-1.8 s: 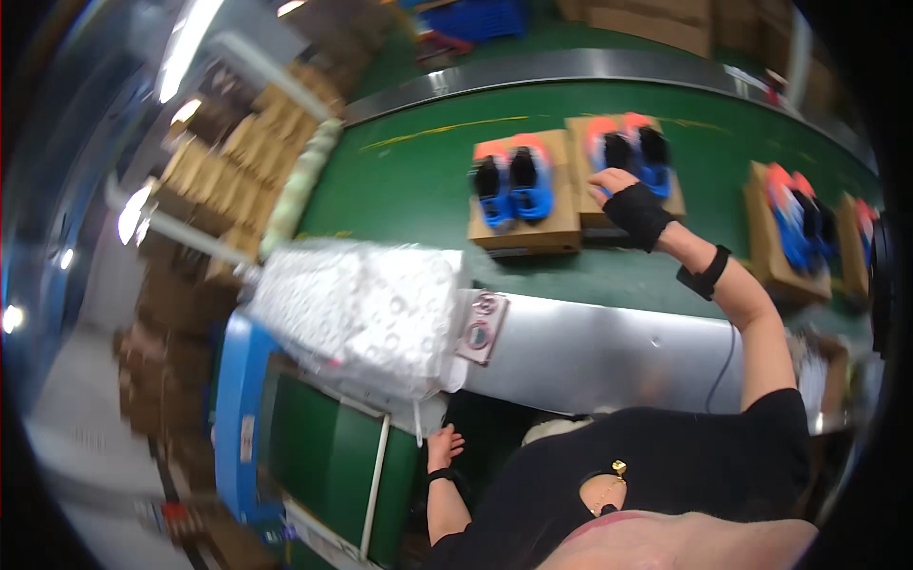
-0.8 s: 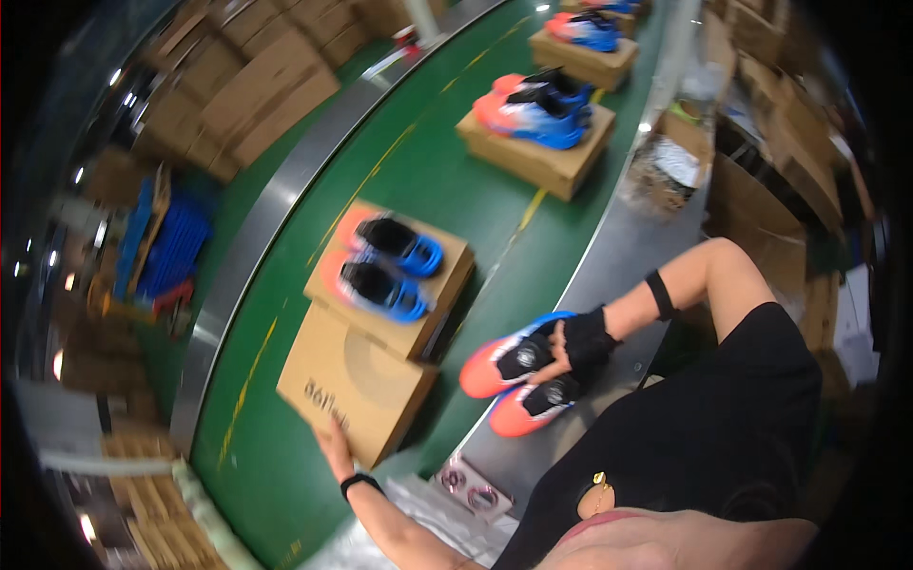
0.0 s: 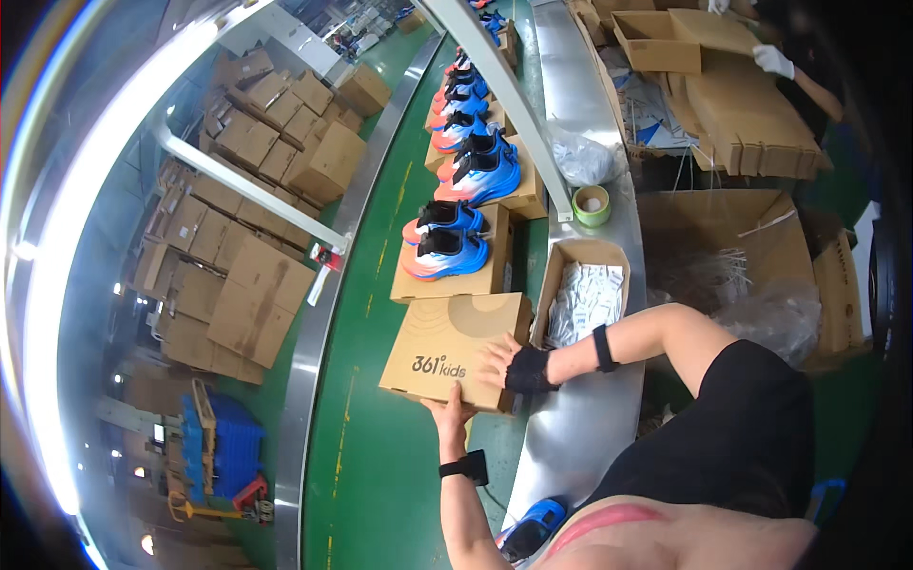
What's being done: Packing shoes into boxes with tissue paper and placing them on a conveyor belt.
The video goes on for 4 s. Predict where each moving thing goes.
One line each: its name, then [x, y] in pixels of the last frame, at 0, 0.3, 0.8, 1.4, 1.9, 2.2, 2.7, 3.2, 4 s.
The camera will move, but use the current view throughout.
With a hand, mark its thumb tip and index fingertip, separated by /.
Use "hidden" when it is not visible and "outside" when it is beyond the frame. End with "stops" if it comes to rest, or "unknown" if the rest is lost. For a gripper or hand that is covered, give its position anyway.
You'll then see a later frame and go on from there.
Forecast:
brown 361° kids shoebox: [454, 353] [443, 368] [443, 400] [450, 419] [458, 431] [458, 431] [458, 431] [455, 448] [445, 474]
small white desiccant packet: hidden hidden hidden hidden hidden [537, 340] [424, 457] stops
left hand: [454, 389]/[428, 393] [419, 381]/[417, 380] [459, 423]/[435, 408] [428, 484]/[427, 487] [489, 508]/[495, 512] [509, 511]/[510, 514] [463, 559]/[453, 555] outside outside
right hand: [504, 389]/[483, 380] [489, 369]/[466, 337] [487, 403]/[465, 376] [510, 310]/[504, 310] [575, 349]/[572, 346] [550, 333]/[553, 331] [465, 483]/[451, 473] [478, 528]/[477, 506] [473, 540]/[481, 528]

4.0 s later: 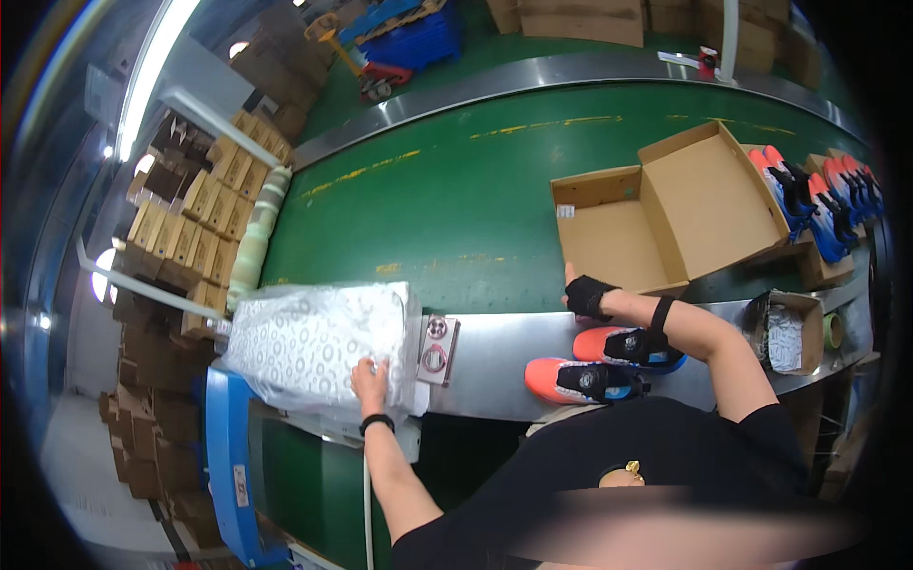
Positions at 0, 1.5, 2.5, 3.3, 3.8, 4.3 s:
brown 361° kids shoebox: [628, 235] [531, 261] stops
blue and coral sneaker: [582, 380] [582, 380] [582, 380] [582, 380] [582, 380] [584, 344]
white patterned tissue paper sheet: hidden [506, 244] [586, 168] [651, 202] [650, 193] [610, 209]
white patterned tissue paper sheet: hidden hidden [541, 255] [426, 271] [393, 272] [393, 272]
left hand: [378, 361]/[371, 366] [563, 227]/[536, 202] [557, 275]/[546, 272] [454, 261]/[434, 265] [519, 264]/[525, 275] [461, 290]/[458, 292]
right hand: [561, 287]/[569, 290] [572, 191]/[576, 210] [670, 124]/[672, 148] [795, 170]/[802, 184] [658, 374]/[654, 365] [645, 334]/[645, 328]

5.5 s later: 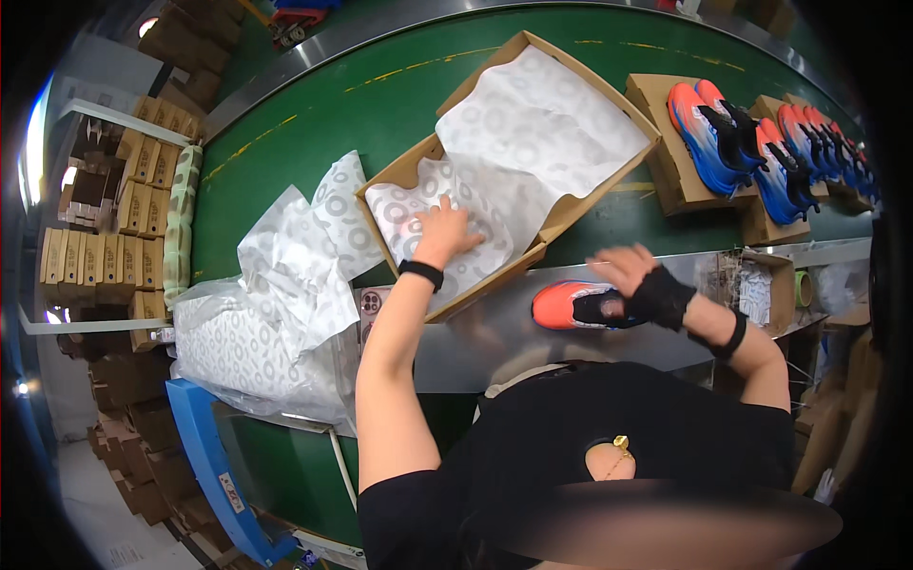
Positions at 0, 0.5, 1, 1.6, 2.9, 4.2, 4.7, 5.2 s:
brown 361° kids shoebox: [464, 228] [464, 228] [464, 228] [493, 260] [578, 264] [683, 353] [234, 452] [296, 555]
blue and coral sneaker: [588, 306] [557, 270] [470, 195] [496, 227] hidden hidden hidden hidden
blue and coral sneaker: [705, 140] [705, 140] [705, 140] [705, 140] [705, 140] [705, 140] [655, 128] [557, 346]
blue and coral sneaker: [730, 125] [730, 125] [730, 125] [730, 125] [730, 125] [730, 125] [685, 111] [548, 299]
white patterned tissue paper sheet: [499, 178] [557, 181] [557, 181] [557, 181] hidden hidden hidden hidden
left hand: [485, 243]/[466, 220] [534, 297]/[507, 252] [469, 207]/[472, 220] [506, 332]/[497, 325] [492, 249]/[502, 255] [442, 292]/[474, 268] [264, 498]/[276, 455] [496, 299]/[476, 274]
right hand: [617, 297]/[600, 254] [625, 247]/[616, 207] [741, 303]/[739, 295] [761, 270]/[760, 261] [619, 313]/[603, 289] [659, 269]/[667, 236] [677, 124]/[671, 103] [578, 313]/[567, 295]

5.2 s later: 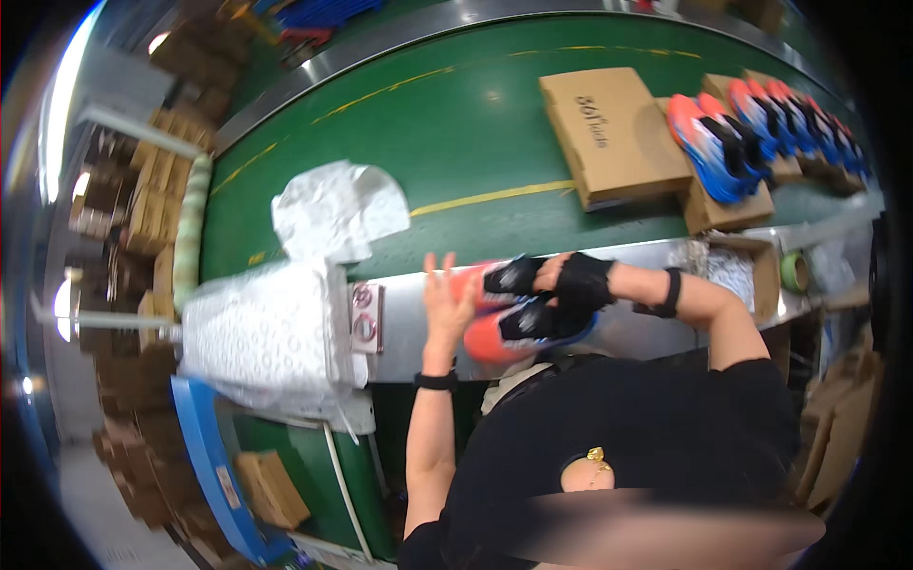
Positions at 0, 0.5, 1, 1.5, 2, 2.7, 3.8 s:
brown 361° kids shoebox: [613, 135] [613, 131] [536, 178] [506, 188] [492, 189] [428, 195] [428, 195]
blue and coral sneaker: [511, 282] [537, 297] [521, 294] stops
white patterned tissue paper sheet: [340, 211] [340, 211] [340, 211] [325, 218] [337, 215] [472, 116] [562, 161]
small white desiccant packet: hidden hidden hidden [555, 172] [479, 202] [479, 202] hidden
left hand: [467, 288]/[448, 267] [543, 260]/[530, 244] [512, 254]/[493, 258] [382, 224]/[368, 223] [361, 238]/[354, 232] [512, 136]/[493, 104] [395, 214]/[402, 212]
right hand: [541, 294]/[530, 278] [561, 163]/[573, 136] [707, 141]/[704, 114] [562, 207]/[548, 156] [508, 263]/[505, 249] [528, 131]/[550, 113] [619, 288]/[618, 277]

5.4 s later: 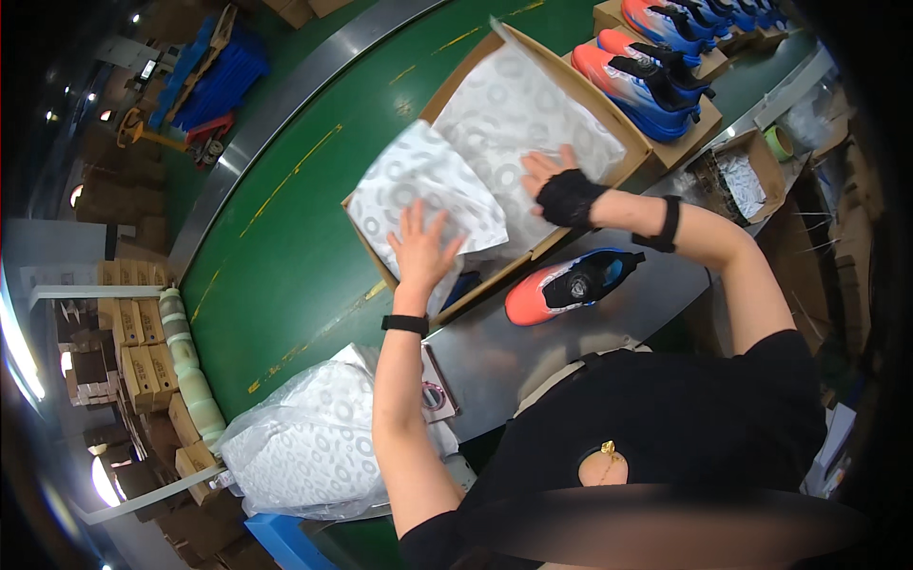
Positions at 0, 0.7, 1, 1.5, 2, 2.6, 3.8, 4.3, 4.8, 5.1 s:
brown 361° kids shoebox: [456, 235] [456, 235] [456, 235] [449, 207] [430, 218] [301, 342] hidden hidden hidden hidden
brown 361° kids shoebox: [663, 121] [663, 121] [663, 121] [663, 121] [663, 121] [663, 121] [590, 110] [514, 171] [480, 200] [480, 193]
blue and coral sneaker: [571, 286] [571, 306] [449, 276] [442, 209] hidden hidden hidden hidden hidden hidden
white patterned tissue paper sheet: [478, 171] [574, 131] [574, 131] [574, 131] hidden hidden hidden hidden hidden hidden
left hand: [450, 243]/[434, 223] [554, 330]/[534, 285] [459, 309]/[425, 292] [448, 225]/[456, 231] [397, 254]/[398, 249] [380, 402]/[373, 395] [576, 272]/[546, 240] [476, 262]/[468, 258] [474, 288]/[459, 283] [420, 343]/[412, 336]
right hand: [528, 215]/[520, 194] [578, 320]/[530, 290] [527, 223]/[516, 191] [512, 212]/[511, 178] [488, 251]/[464, 238] [615, 129]/[615, 118] [557, 178]/[544, 148] [677, 99]/[670, 84] [714, 177]/[714, 174] [736, 136]/[734, 130]

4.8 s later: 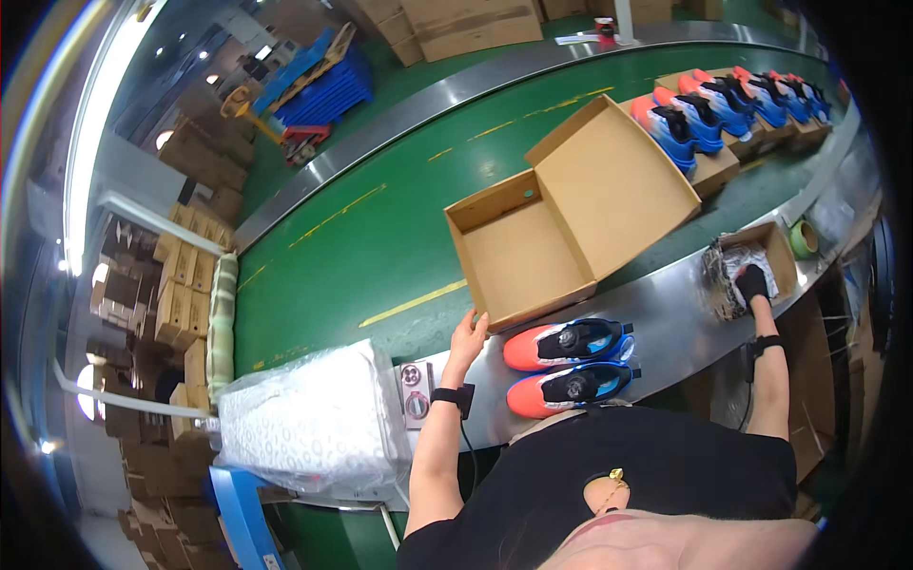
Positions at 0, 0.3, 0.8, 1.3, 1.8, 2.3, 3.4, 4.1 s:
brown 361° kids shoebox: [528, 249] [531, 243] [531, 243] [531, 243] [511, 249] [510, 246] [516, 259] [516, 259]
white patterned tissue paper sheet: hidden hidden hidden hidden hidden hidden [377, 332] [562, 158]
small white desiccant packet: hidden [757, 221] [529, 227] stops
left hand: [491, 312]/[483, 307] [431, 337]/[430, 332] [297, 374]/[289, 333] [248, 515]/[221, 478] [328, 405]/[322, 398] [366, 397]/[354, 391] [437, 235]/[420, 223] [411, 276]/[417, 286]
right hand: [753, 282]/[754, 279] [761, 231]/[761, 226] [622, 253]/[663, 113] [417, 204]/[333, 137] [543, 313]/[518, 300] [531, 310]/[523, 304] [504, 226]/[505, 202] [723, 148]/[724, 138]

